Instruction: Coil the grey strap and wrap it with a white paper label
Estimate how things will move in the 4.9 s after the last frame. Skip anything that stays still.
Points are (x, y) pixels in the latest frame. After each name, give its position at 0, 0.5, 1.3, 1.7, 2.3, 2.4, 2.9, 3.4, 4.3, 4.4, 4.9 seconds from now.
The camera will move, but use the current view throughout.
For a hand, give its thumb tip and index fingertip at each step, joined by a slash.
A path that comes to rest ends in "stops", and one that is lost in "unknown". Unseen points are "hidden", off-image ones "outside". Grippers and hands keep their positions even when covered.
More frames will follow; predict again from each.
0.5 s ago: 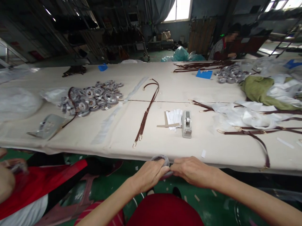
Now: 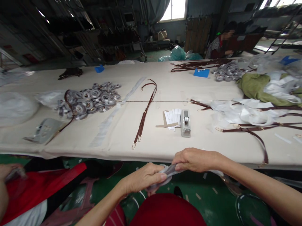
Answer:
grey strap with gold clasps: (163, 176) (161, 175) (155, 176) (149, 165) (151, 158) (150, 157) (157, 170) (161, 173) (161, 155) (158, 155) (149, 158)
left hand: (168, 176)/(160, 186) (163, 172)/(164, 186) (150, 166)/(157, 187) (138, 151)/(145, 166) (139, 147)/(145, 158) (138, 148)/(141, 168) (156, 160)/(165, 157) (163, 168)/(166, 171) (157, 166)/(161, 155) (154, 167)/(160, 158) (146, 168)/(153, 163)
right hand: (176, 169)/(177, 173) (171, 172)/(173, 171) (176, 162)/(179, 171) (163, 165)/(161, 163) (157, 160)/(155, 161) (158, 157)/(158, 161) (163, 167)/(165, 159) (162, 166)/(162, 160) (163, 166)/(160, 175) (162, 170)/(155, 177) (152, 153)/(153, 158)

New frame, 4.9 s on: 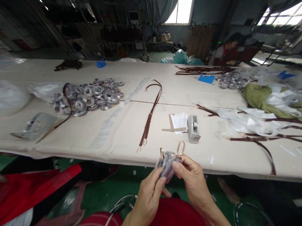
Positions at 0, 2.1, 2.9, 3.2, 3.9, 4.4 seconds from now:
grey strap with gold clasps: (168, 166) (123, 167) (170, 159) (185, 166) (208, 173) (216, 178)
white paper label with brown back: (174, 129) (174, 131) (166, 155) (177, 152) (195, 156) (205, 161)
left hand: (163, 178)/(169, 171) (117, 166)/(122, 167) (165, 159)/(164, 162) (182, 164)/(180, 166) (206, 171)/(203, 180) (210, 177)/(206, 181)
right hand: (174, 162)/(174, 168) (174, 135)/(175, 138) (179, 166)/(178, 176) (191, 166)/(186, 174) (216, 190)/(212, 178) (227, 195)/(220, 192)

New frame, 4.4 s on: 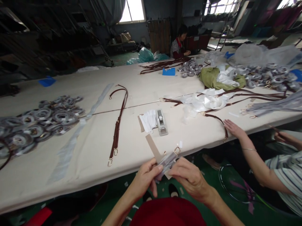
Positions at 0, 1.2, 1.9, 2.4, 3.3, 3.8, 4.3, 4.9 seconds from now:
grey strap with gold clasps: (167, 164) (156, 186) (158, 160) (143, 158) (121, 173) (117, 172) (123, 165) (131, 159)
white paper label with brown back: (157, 153) (168, 195) (156, 164) (138, 157) (116, 172) (113, 172) (120, 165) (130, 162)
left hand: (163, 165)/(163, 170) (160, 178)/(162, 186) (154, 163)/(156, 168) (138, 157)/(139, 163) (116, 173)/(118, 177) (112, 174)/(113, 178) (119, 165)/(121, 170) (129, 163)/(132, 165)
right hand: (173, 175)/(165, 176) (168, 182)/(159, 182) (160, 168)/(161, 173) (182, 178)/(183, 182) (164, 126)/(165, 128) (166, 131)/(166, 133) (160, 136)/(161, 140) (131, 163)/(137, 168)

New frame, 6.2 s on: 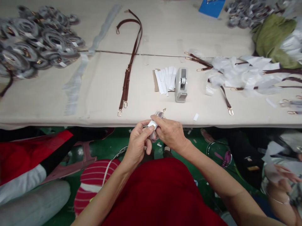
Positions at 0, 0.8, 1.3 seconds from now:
grey strap with gold clasps: (156, 123) (164, 142) (150, 136)
left hand: (154, 127)/(154, 124) (166, 140)/(164, 139) (145, 131)/(147, 128)
right hand: (157, 126)/(151, 117) (167, 133)/(168, 139) (152, 137)/(152, 131)

